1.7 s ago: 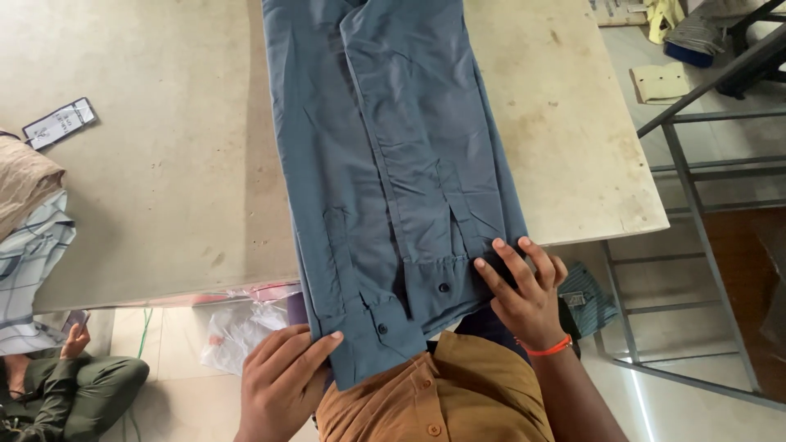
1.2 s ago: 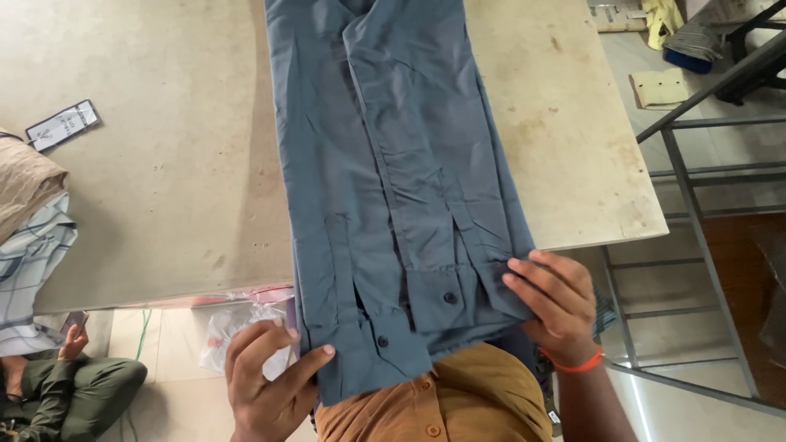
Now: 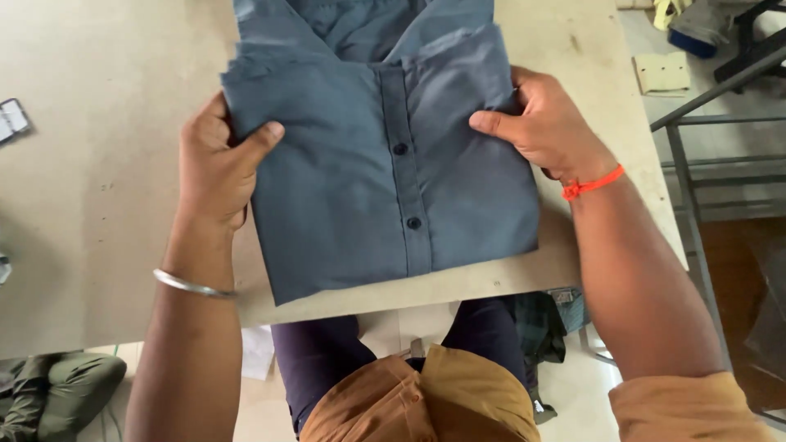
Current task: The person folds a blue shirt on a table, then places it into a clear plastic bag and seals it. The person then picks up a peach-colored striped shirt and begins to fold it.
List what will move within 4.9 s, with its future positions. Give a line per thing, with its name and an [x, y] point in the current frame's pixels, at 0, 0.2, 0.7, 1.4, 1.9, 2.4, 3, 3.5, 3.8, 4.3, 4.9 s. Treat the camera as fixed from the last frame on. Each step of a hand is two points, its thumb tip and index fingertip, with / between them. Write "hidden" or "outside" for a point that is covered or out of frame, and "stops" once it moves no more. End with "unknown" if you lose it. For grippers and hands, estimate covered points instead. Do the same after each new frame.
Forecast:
blue button-up shirt: [383, 135] [381, 140] [390, 136] [385, 124] [399, 158] [401, 153] [396, 166] [399, 152] [396, 152] [397, 150] [404, 171]
left hand: [281, 125]/[275, 91] [279, 117]/[278, 95] [344, 125]/[290, 37] [386, 108]/[346, 55] [398, 180]/[345, 122] [318, 174]/[262, 128] [233, 188]/[225, 159] [405, 162]/[379, 107] [402, 161]/[367, 104] [386, 159]/[336, 105] [301, 342]/[318, 281]
right hand: [472, 121]/[464, 95] [471, 115]/[478, 99] [463, 80]/[506, 3] [403, 107]/[405, 62] [426, 183]/[430, 127] [506, 154]/[544, 92] [513, 137]/[525, 89] [418, 178]/[414, 126] [414, 178]/[411, 126] [430, 170]/[445, 115] [519, 308]/[504, 291]

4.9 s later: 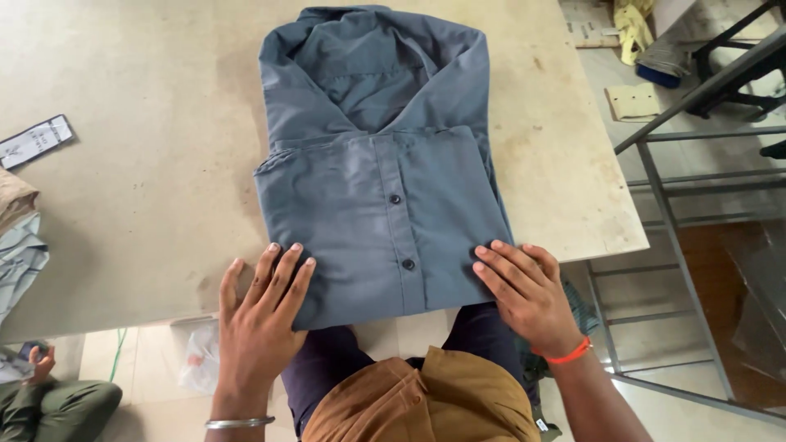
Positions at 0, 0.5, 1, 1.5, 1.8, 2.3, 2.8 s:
blue button-up shirt: [383, 172] [392, 205] [422, 176] [377, 151] [374, 143] [370, 158] [370, 155]
left hand: [296, 323]/[310, 264] [287, 343]/[311, 309] [296, 192]/[299, 194] [283, 113]/[275, 96] [269, 123]/[254, 90] [265, 128]/[249, 96] [268, 122]/[242, 83]
right hand: [488, 285]/[472, 268] [535, 302]/[515, 289] [593, 138]/[594, 129] [449, 70]/[458, 36] [438, 76]/[453, 26] unknown

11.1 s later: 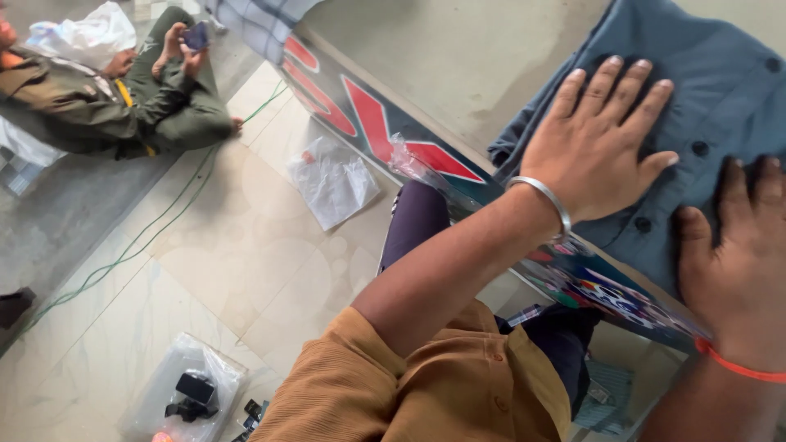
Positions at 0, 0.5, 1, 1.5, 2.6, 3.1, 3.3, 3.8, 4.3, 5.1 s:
blue button-up shirt: [675, 147] [660, 174] [648, 167] [669, 163] [698, 211] [673, 184] [695, 189] [689, 168] [701, 181] [739, 173]
clear printed plastic bag: hidden hidden hidden hidden hidden hidden hidden [375, 168] [363, 195] [413, 244]
left hand: [670, 154]/[662, 78] [585, 153]/[560, 77] [510, 124]/[507, 81] [486, 98]/[480, 38] [401, 199]/[401, 168] [392, 206]/[370, 178] [401, 201]/[375, 177] [406, 181]/[411, 183] [337, 208]/[343, 196] [398, 251]/[404, 252]

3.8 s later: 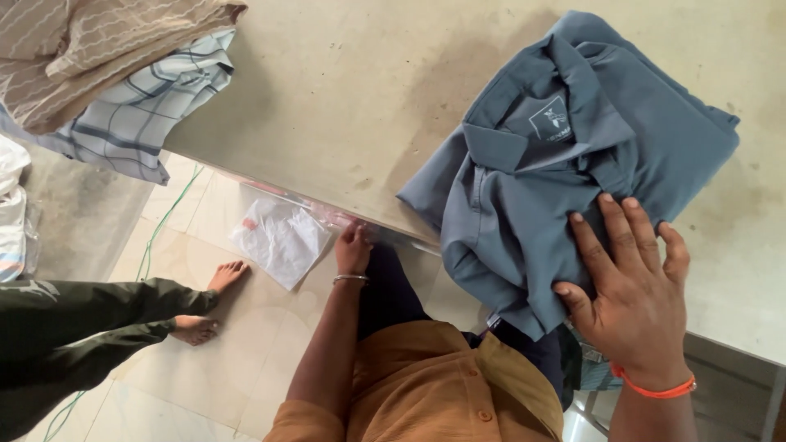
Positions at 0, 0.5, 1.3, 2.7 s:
blue button-up shirt: [565, 166] [558, 171] [551, 150] [551, 150]
clear printed plastic bag: [329, 221] [321, 253] [381, 286] [387, 290]
left hand: [362, 224]/[367, 224] [300, 274]/[302, 261] [369, 298]/[375, 297] [377, 303]/[382, 303]
right hand: [553, 276]/[576, 216] [551, 283]/[578, 219] [436, 260]/[457, 185] [481, 226]/[494, 131]

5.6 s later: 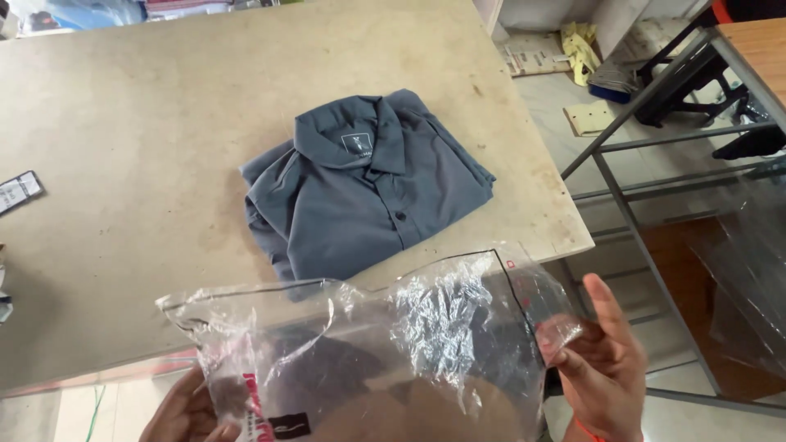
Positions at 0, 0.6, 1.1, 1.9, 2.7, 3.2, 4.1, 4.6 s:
blue button-up shirt: [362, 190] [362, 190] [362, 190] [379, 186] [457, 197] [457, 200] [470, 189] [470, 173]
clear printed plastic bag: [381, 350] [280, 289] [331, 294] [226, 284] [196, 164] [175, 181] [197, 171] [211, 171]
left hand: [212, 386]/[220, 360] [104, 311]/[76, 281] [46, 287]/[33, 259] [284, 332]/[242, 272] [236, 186]/[215, 132] [283, 212]/[268, 184] [267, 208]/[275, 192] [277, 212]/[287, 191]
right hand: [555, 352]/[591, 279] [519, 349]/[594, 273] [546, 373]/[542, 366] [410, 223]/[409, 177] [469, 238]/[487, 202] [466, 238]/[485, 203] [426, 228]/[419, 210] [435, 176]/[438, 156]

